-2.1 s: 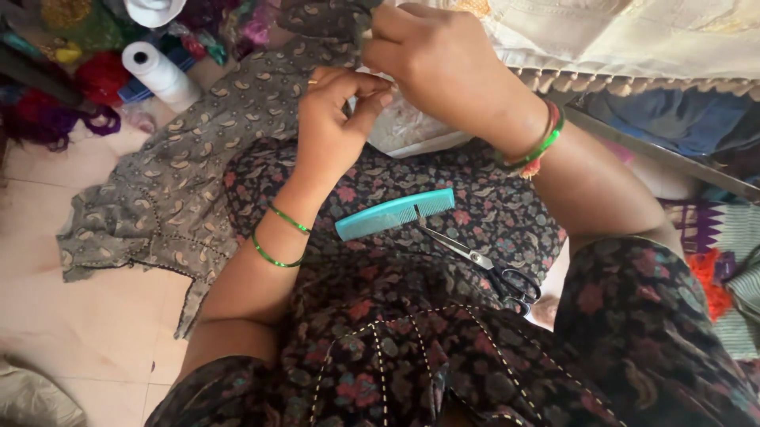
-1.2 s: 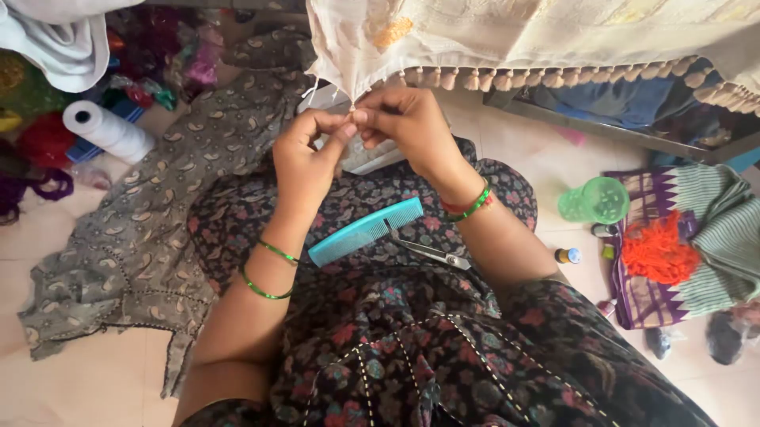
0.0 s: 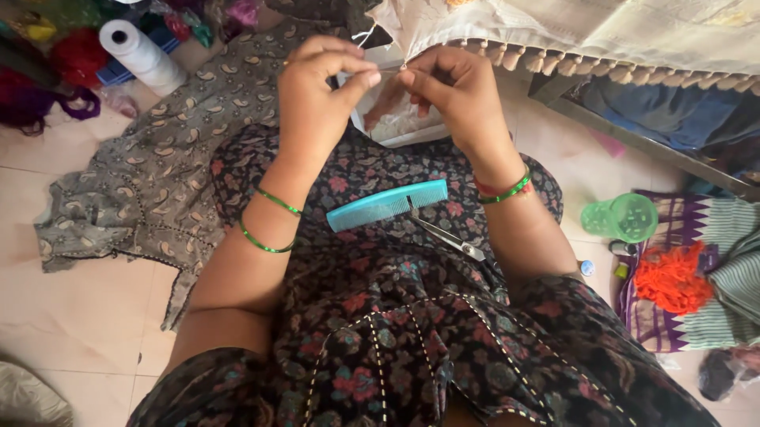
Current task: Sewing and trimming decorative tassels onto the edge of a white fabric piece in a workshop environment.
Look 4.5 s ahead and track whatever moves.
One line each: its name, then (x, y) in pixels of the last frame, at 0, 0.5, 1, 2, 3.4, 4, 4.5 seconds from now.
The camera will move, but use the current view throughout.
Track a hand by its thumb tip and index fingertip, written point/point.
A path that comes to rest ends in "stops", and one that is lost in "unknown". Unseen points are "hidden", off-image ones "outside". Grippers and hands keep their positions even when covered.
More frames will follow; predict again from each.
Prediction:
white fabric with tassels: (558, 26) (553, 30) (566, 27) (576, 29) (552, 20) (587, 18) (594, 18)
pinkish-beige thread skein: (382, 104) hidden hidden hidden (384, 119) (392, 111) (396, 112)
thin gold thread: hidden hidden hidden hidden (405, 92) (414, 82) (427, 91)
left hand: (377, 79)/(372, 71) (402, 95)/(396, 91) (412, 95)/(410, 88) (405, 88)/(403, 88) (391, 97)/(388, 87) (395, 77)/(386, 79) (424, 97)/(421, 86)
right hand: (406, 76)/(408, 79) (407, 74)/(410, 76) (433, 96)/(427, 84) (420, 91)/(425, 77) (427, 98)/(419, 91) (448, 93)/(437, 79) (443, 89)/(442, 75)

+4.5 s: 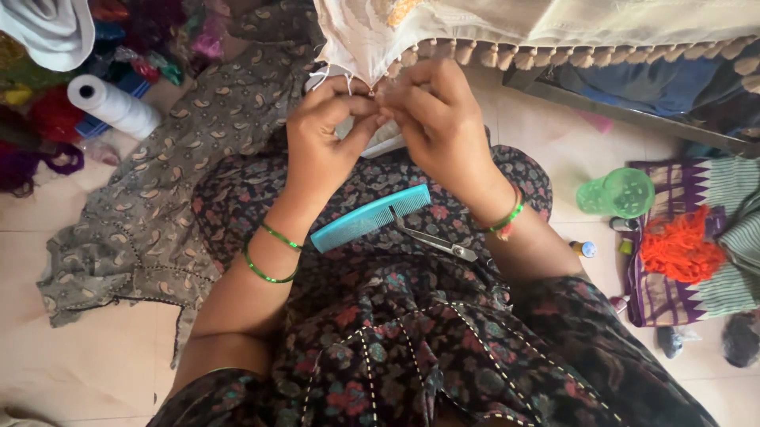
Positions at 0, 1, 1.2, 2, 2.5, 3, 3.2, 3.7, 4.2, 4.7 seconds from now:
white fabric with tassels: (522, 21) (523, 22) (516, 27) (507, 24) (507, 23) (544, 8) (549, 9) (564, 6) (545, 5) (547, 5)
pinkish-beige thread skein: (357, 134) (363, 138) (363, 136) (366, 129) (366, 129) (364, 133) (370, 139) (371, 147) (371, 123) (372, 133)
left hand: (382, 116)/(377, 106) (364, 109)/(358, 106) (371, 112)/(365, 109) (362, 106)/(352, 107) (337, 99)/(346, 92) (376, 104)/(366, 101) (382, 109)/(373, 112) (384, 117)/(379, 122) (353, 101)/(352, 96) (375, 121)/(375, 122)
right hand: (395, 107)/(389, 96) (385, 103)/(381, 92) (384, 116)/(382, 103) (411, 107)/(415, 101) (396, 110)/(400, 112) (399, 110)/(403, 109) (410, 101)/(413, 97) (414, 98)/(422, 102) (408, 116)/(413, 114) (411, 177)/(417, 171)

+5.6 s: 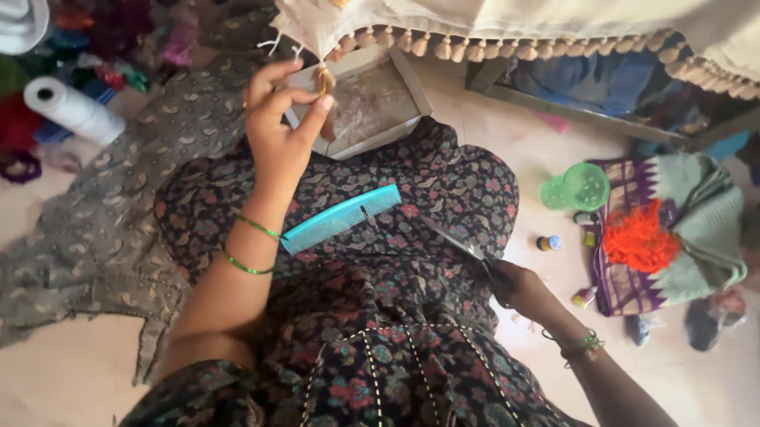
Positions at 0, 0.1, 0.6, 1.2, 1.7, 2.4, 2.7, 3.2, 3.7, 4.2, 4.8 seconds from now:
white fabric with tassels: (487, 19) (471, 30) (402, 31) (393, 36) (445, 16) (440, 10) (437, 12) (454, 8) (484, 4) stops
black-handled scissors: (475, 253) (456, 227) (389, 178) (395, 171) (440, 129) (382, 98) (365, 93) (376, 97) (448, 176) (426, 238) (426, 238)
pinkish-beige thread skein: (327, 113) (311, 114) (297, 127) (279, 143) (300, 112) (312, 82) (316, 86) (326, 95) (314, 113) (406, 168) (360, 136)
thin gold thread: (323, 83) (311, 76) (280, 101) hidden hidden hidden hidden hidden hidden hidden hidden
left hand: (322, 97)/(311, 96) (313, 89)/(303, 94) (269, 113)/(264, 117) (271, 105)/(270, 113) (315, 64)/(314, 63) (310, 89)/(318, 89) (310, 90)/(318, 83) (316, 89)/(325, 89) (308, 105)/(315, 108) (411, 141)/(423, 150) (275, 91)/(288, 90)
right hand: (493, 288)/(491, 278) (473, 270)/(473, 257) (420, 232)/(425, 226) (427, 224)/(426, 214) (459, 192)/(482, 171) (417, 152)/(443, 116) (405, 143)/(428, 108) (407, 148)/(429, 116) (473, 208)/(478, 192) (401, 209)/(400, 188) (435, 144)/(430, 137)

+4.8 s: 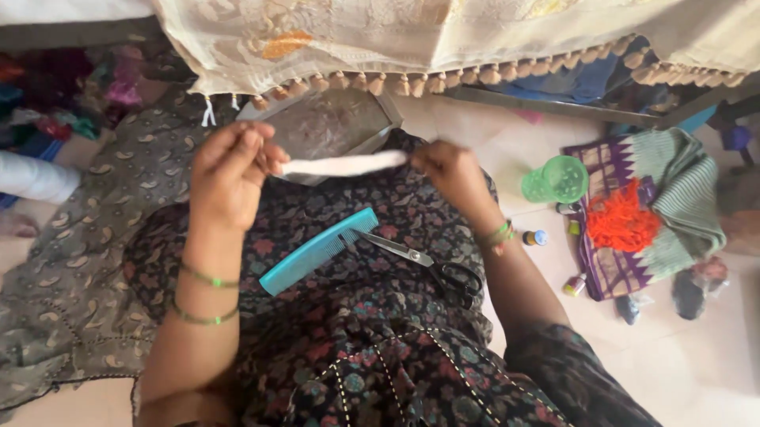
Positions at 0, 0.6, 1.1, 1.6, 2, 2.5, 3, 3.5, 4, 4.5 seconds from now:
white fabric with tassels: (439, 33) (439, 33) (439, 33) (439, 33) (439, 33) (419, 43) (422, 48) (423, 46) (425, 44) (425, 51)
pinkish-beige thread skein: (342, 165) (339, 159) (343, 160) (360, 170) (507, 138) (390, 162) (380, 162) (383, 171) (329, 191) hidden
sewing needle: hidden hidden hidden hidden (587, 85) (440, 134) (420, 143) hidden hidden hidden
left hand: (250, 133)/(263, 130) (332, 167)/(331, 155) (343, 177)/(343, 169) (344, 179)/(346, 173) (301, 170)/(274, 134) (268, 89)/(288, 111) (289, 117)/(296, 99) (291, 138)/(241, 93) (277, 129)/(279, 127) (293, 153)/(292, 152)
right hand: (420, 162)/(414, 156) (354, 159)/(346, 127) (348, 174)/(349, 157) (427, 131)/(421, 128) (575, 81)/(595, 67) (450, 117)/(452, 108) (429, 126)/(430, 118) (418, 133)/(422, 125) (351, 163)/(347, 154) (328, 153)/(306, 146)

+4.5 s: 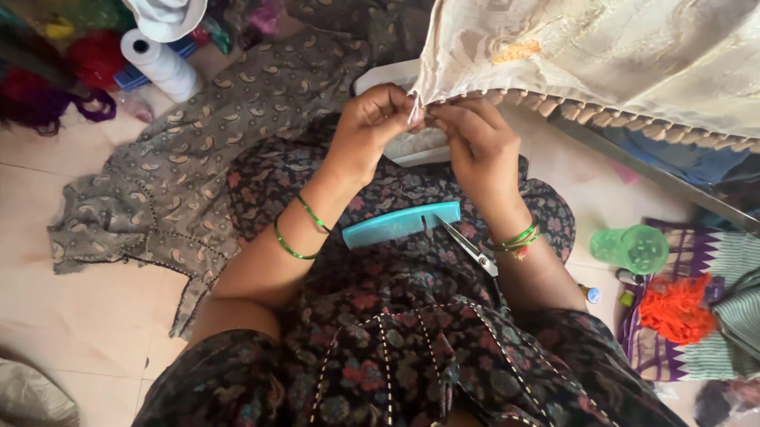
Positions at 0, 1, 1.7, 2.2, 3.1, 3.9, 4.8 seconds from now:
white fabric with tassels: (588, 55) (583, 61) (581, 61) (583, 62) (584, 63) (666, 41) (657, 54)
left hand: (413, 113)/(413, 113) (427, 131)/(421, 131) (425, 131)/(425, 135) (430, 134)/(429, 136) (437, 146)/(433, 144) (446, 116)/(439, 98) (474, 116)/(490, 107)
right hand: (452, 124)/(438, 109) (466, 120)/(452, 111) (463, 119)/(453, 114) (459, 122)/(450, 114) (460, 127)/(458, 121) (484, 123)/(491, 117) (501, 115)/(510, 106)

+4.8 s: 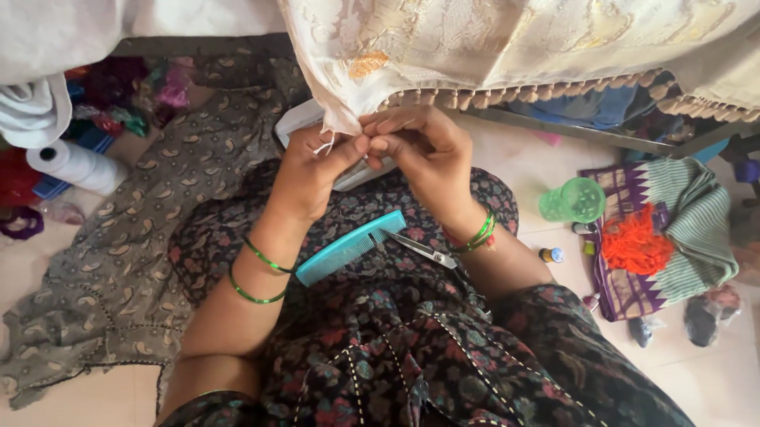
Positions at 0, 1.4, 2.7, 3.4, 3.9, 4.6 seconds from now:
white fabric with tassels: (499, 45) (495, 63) (487, 71) (483, 69) (480, 67) (438, 72)
pinkish-beige thread skein: hidden (414, 146) (407, 141) (426, 167) (478, 208) (410, 181)
sewing needle: hidden (401, 124) (441, 125) (557, 213) (635, 272) hidden
left hand: (363, 141)/(377, 128) (373, 129)/(393, 134) (389, 156)/(392, 141) (372, 149)/(373, 144) (357, 146)/(357, 129) (309, 142)/(314, 132)
right hand: (384, 134)/(387, 125) (420, 107)/(435, 104) (440, 129)/(449, 126) (512, 236)/(538, 229) (670, 316)/(699, 289) (571, 183)/(570, 176)

